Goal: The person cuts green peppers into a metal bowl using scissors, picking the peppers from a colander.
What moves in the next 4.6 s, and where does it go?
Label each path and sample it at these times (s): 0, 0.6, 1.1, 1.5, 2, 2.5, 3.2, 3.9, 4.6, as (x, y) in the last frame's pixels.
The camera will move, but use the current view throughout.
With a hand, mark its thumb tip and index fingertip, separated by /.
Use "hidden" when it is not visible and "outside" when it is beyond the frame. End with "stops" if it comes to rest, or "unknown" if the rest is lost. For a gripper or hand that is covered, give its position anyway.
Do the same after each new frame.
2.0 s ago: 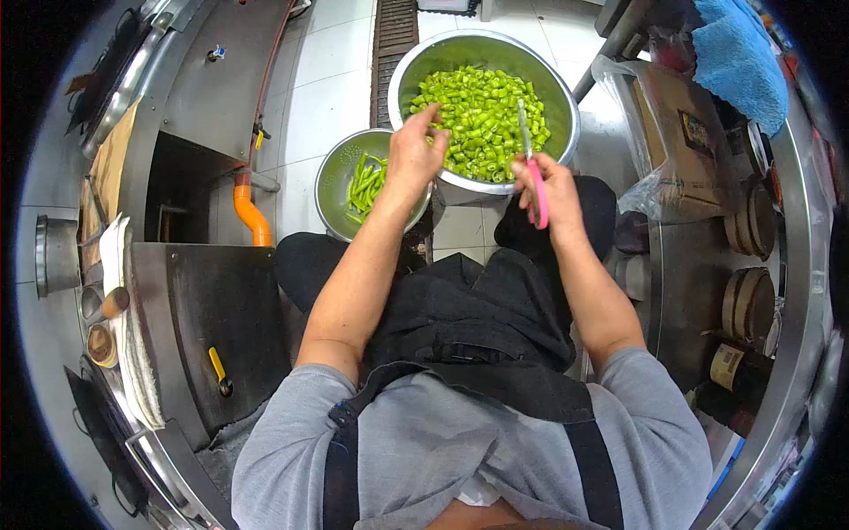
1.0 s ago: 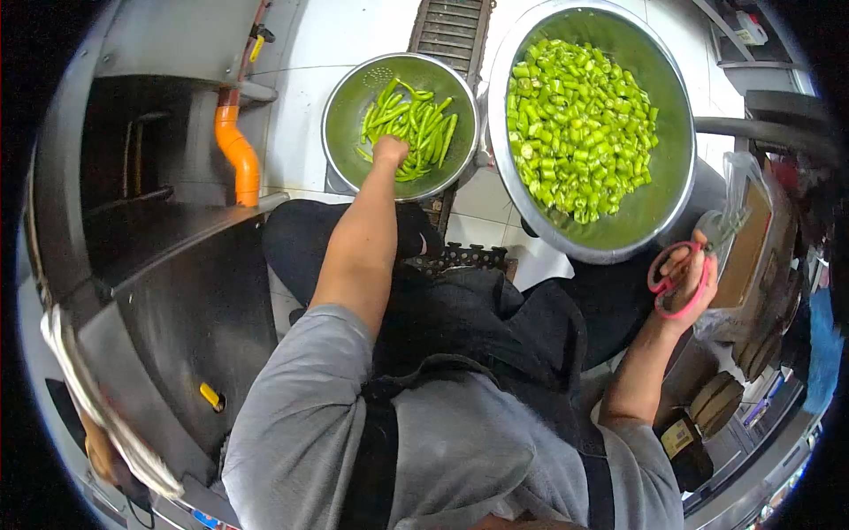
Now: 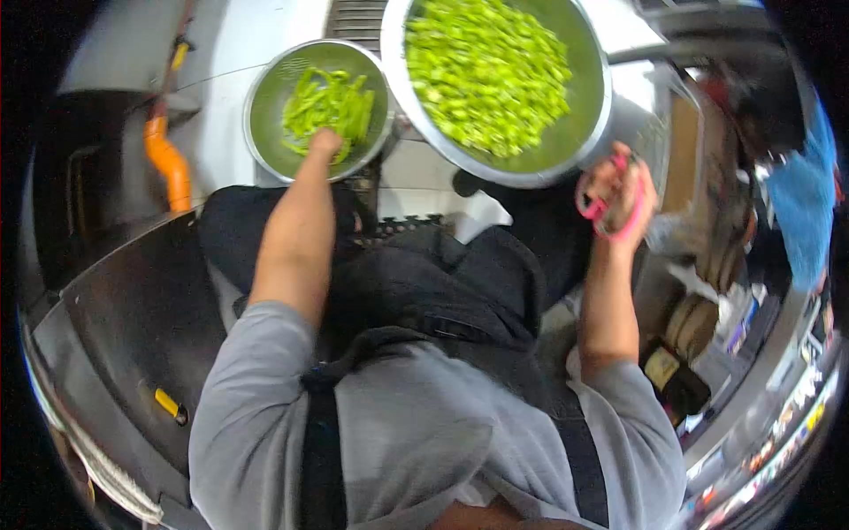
pink-handled scissors: (626, 175) (637, 161) (621, 160) (601, 188) (615, 230) (605, 219) (566, 183) (545, 215) (637, 238)
green pepper: hidden hidden hidden hidden (319, 145) (329, 142) (487, 150) (477, 148) hidden
left hand: (338, 142)/(335, 150) (348, 125)/(336, 122) (349, 127)/(340, 127) (329, 122)/(327, 133) (334, 146)/(333, 143) (321, 153)/(326, 138) (471, 178)/(467, 148) (447, 177)/(449, 154) (538, 223)/(545, 206)
right hand: (631, 162)/(618, 147) (623, 153)/(629, 146) (610, 156)/(612, 149) (631, 187)/(590, 159) (639, 235)/(608, 202) (613, 227)/(590, 202) (558, 201)/(581, 172) (540, 230)/(561, 206) (642, 249)/(617, 206)

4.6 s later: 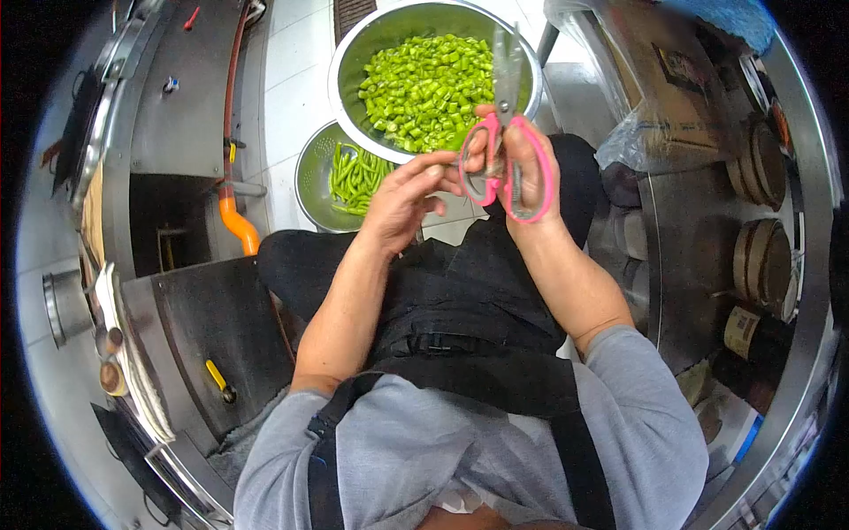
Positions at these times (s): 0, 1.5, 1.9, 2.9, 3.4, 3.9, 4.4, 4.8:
pink-handled scissors: (505, 130) (508, 129) (492, 140) (471, 161) (462, 161) (464, 161) (461, 164) (450, 173)
green pepper: hidden (435, 149) (440, 152) (428, 145) (408, 144) (419, 143) stops
left hand: (435, 169)/(450, 158) (440, 174)/(449, 170) (444, 180)/(452, 175) (422, 162)/(421, 148) (391, 157)/(390, 148) (407, 156)/(403, 147) (420, 160)/(416, 148) (415, 154)/(408, 145)
right hand: (499, 131)/(473, 116) (500, 121)/(488, 112) (471, 141)/(469, 126) (454, 177)/(456, 156) (449, 176)/(455, 172) (448, 181)/(454, 168) (445, 184)/(451, 169) (435, 195)/(442, 170)

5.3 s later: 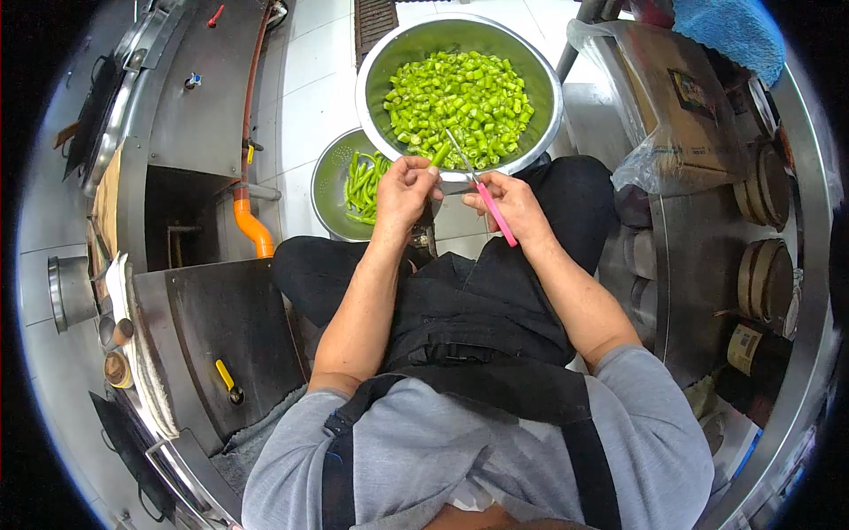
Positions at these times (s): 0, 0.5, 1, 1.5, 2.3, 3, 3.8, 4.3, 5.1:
pink-handled scissors: (479, 184) (474, 188) (476, 187) (475, 181) (541, 141) (546, 127) (517, 100) (548, 91) (529, 86)
left hand: (436, 171)/(430, 165) (448, 168)/(445, 163) (435, 162)/(430, 159) (450, 157)/(442, 151) (290, 216)/(288, 208) (283, 226)/(284, 223) (321, 207)/(322, 211) (352, 186)/(348, 186) (372, 180)/(371, 178)
right hand: (466, 202)/(473, 189) (459, 210)/(466, 183) (461, 205)/(469, 187) (459, 200)/(465, 182) (516, 119)/(518, 111) (534, 108)/(534, 110) (500, 109)/(512, 88) (535, 96)/(539, 83) (514, 89)/(527, 79)

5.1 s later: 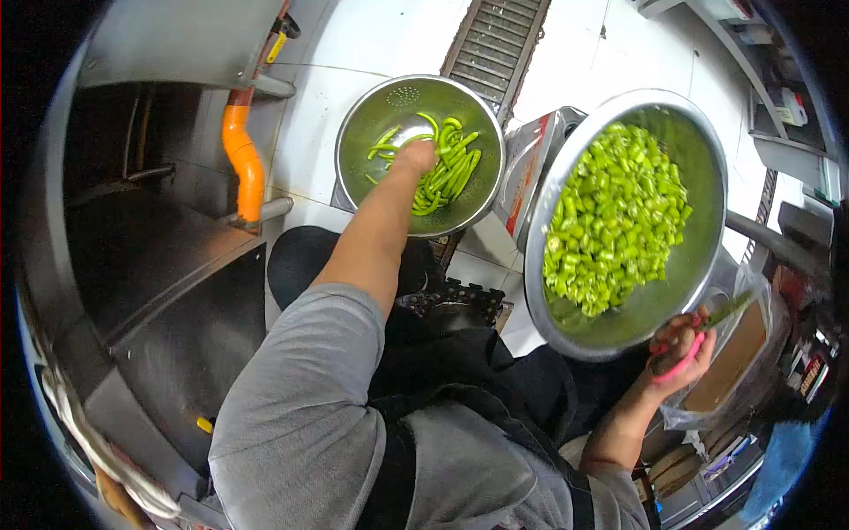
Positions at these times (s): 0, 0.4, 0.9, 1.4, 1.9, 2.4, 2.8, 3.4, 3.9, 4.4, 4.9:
pink-handled scissors: (698, 333) (675, 359) (557, 409) (570, 400) (564, 405) (558, 400) (570, 395) (566, 397) (558, 399) (612, 384) (676, 364)
green pepper: hidden (418, 166) (553, 401) (555, 385) (559, 380) (565, 383) (558, 370) (561, 371) (568, 376) hidden hidden
left hand: (428, 155)/(426, 148) (424, 175)/(425, 178) (535, 420)/(540, 390) (539, 404)/(546, 376) (544, 397)/(554, 370) (550, 395)/(553, 371) (551, 383)/(551, 361) (558, 380)/(557, 361) (563, 386)/(562, 370) (591, 335)/(610, 302) (377, 175)/(370, 161)
right hand: (688, 325)/(701, 309) (656, 362)/(672, 335) (529, 430)/(551, 391) (546, 418)/(557, 388) (538, 424)/(551, 391) (533, 419)/(547, 383) (547, 409)/(556, 384) (542, 412)/(551, 387) (531, 420)/(548, 380) (593, 397)/(604, 368) (662, 368)/(671, 347)

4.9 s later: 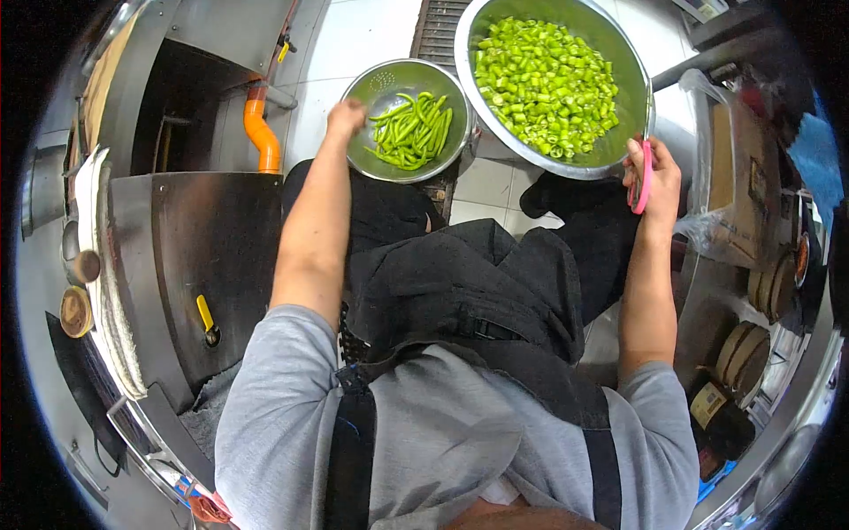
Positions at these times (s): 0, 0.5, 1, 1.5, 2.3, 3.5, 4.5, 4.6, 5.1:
pink-handled scissors: (646, 143) (652, 138) (647, 132) (643, 149) (603, 187) (583, 182) (576, 185) stops
green pepper: hidden hidden hidden (394, 95) (571, 151) (560, 150) (547, 129) (559, 146) (549, 130)
left hand: (366, 113)/(360, 107) (398, 143)/(393, 141) (409, 150)/(405, 148) (395, 112)/(398, 118) (552, 172)/(545, 149) (556, 170)/(550, 151) (543, 148)/(535, 136) (550, 158)/(541, 141) (546, 150)/(537, 142)
right hand: (630, 142)/(635, 138) (635, 135)/(646, 131) (630, 131)/(641, 126) (624, 151)/(632, 136) (586, 202)/(591, 172) (568, 201)/(573, 176) (561, 202)/(563, 178) stops

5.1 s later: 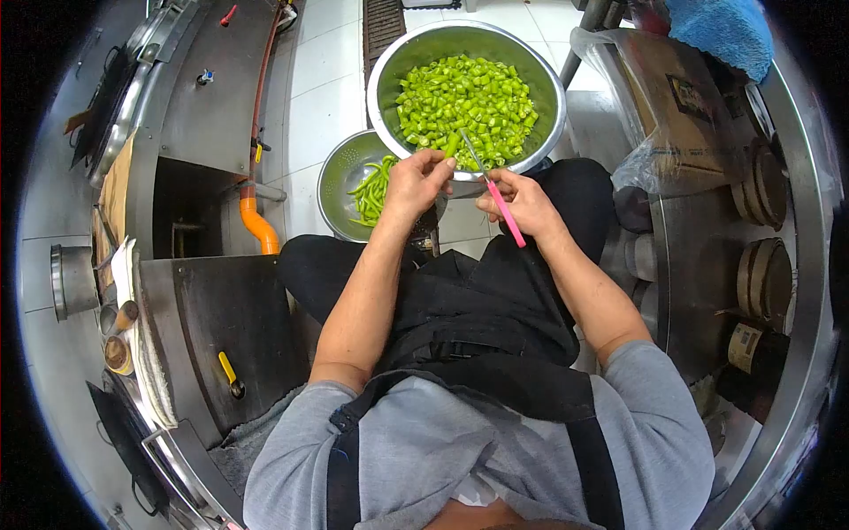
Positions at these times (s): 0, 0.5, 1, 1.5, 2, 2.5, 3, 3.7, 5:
pink-handled scissors: (490, 183) (492, 181) (489, 183) (504, 169) (501, 169) (512, 93) (505, 92) (500, 119) (497, 129)
green pepper: (451, 147) (461, 157) (470, 162) hidden hidden hidden hidden hidden hidden
green pepper: hidden hidden hidden hidden hidden hidden hidden (336, 138) (447, 107)
left hand: (453, 164)/(449, 161) (458, 170)/(453, 164) (465, 167)/(458, 157) (458, 186)/(462, 157) (480, 319)/(480, 295) (342, 184)/(339, 184) (393, 222)/(388, 224) (330, 164)/(337, 165) (431, 128)/(431, 126)
right hand: (477, 202)/(482, 184) (480, 198)/(486, 189) (476, 203)/(483, 185) (489, 181)/(495, 171) (486, 183)/(495, 169) (495, 100)/(502, 92) (492, 96)/(503, 89) (484, 131)/(485, 117) (486, 146)/(487, 134)

